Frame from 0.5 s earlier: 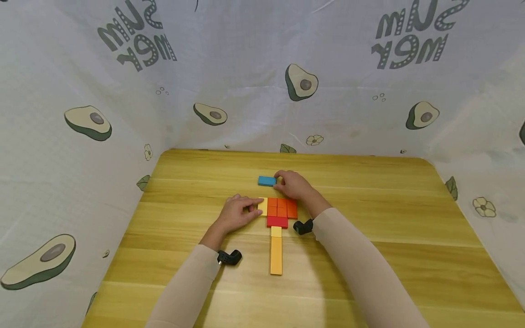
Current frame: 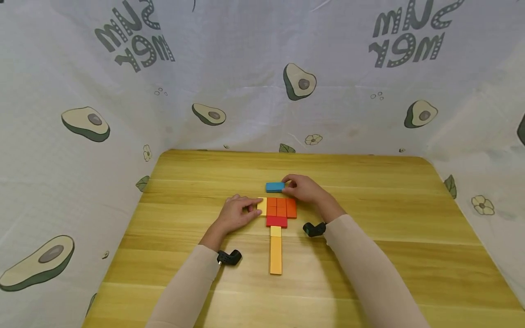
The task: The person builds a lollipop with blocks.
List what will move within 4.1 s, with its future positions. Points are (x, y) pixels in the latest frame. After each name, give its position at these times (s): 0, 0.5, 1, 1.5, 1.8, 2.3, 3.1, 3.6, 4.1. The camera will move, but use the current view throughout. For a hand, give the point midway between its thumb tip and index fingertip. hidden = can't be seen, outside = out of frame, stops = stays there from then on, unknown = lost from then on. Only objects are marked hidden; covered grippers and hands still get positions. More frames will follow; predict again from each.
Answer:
left hand: (271, 208) (271, 207) (272, 208) (272, 208) (272, 208) (272, 207) (287, 245) stops
right hand: (292, 188) (292, 193) (292, 194) (299, 201) (300, 209) (300, 207) stops

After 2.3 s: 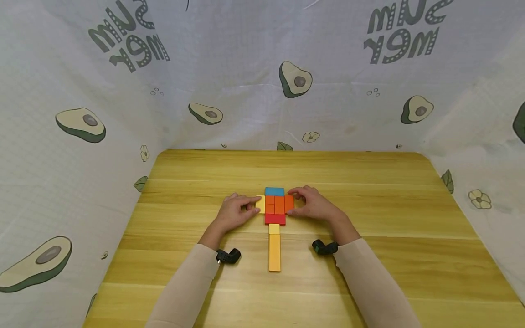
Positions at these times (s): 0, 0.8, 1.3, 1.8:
left hand: (270, 205) (285, 242) stops

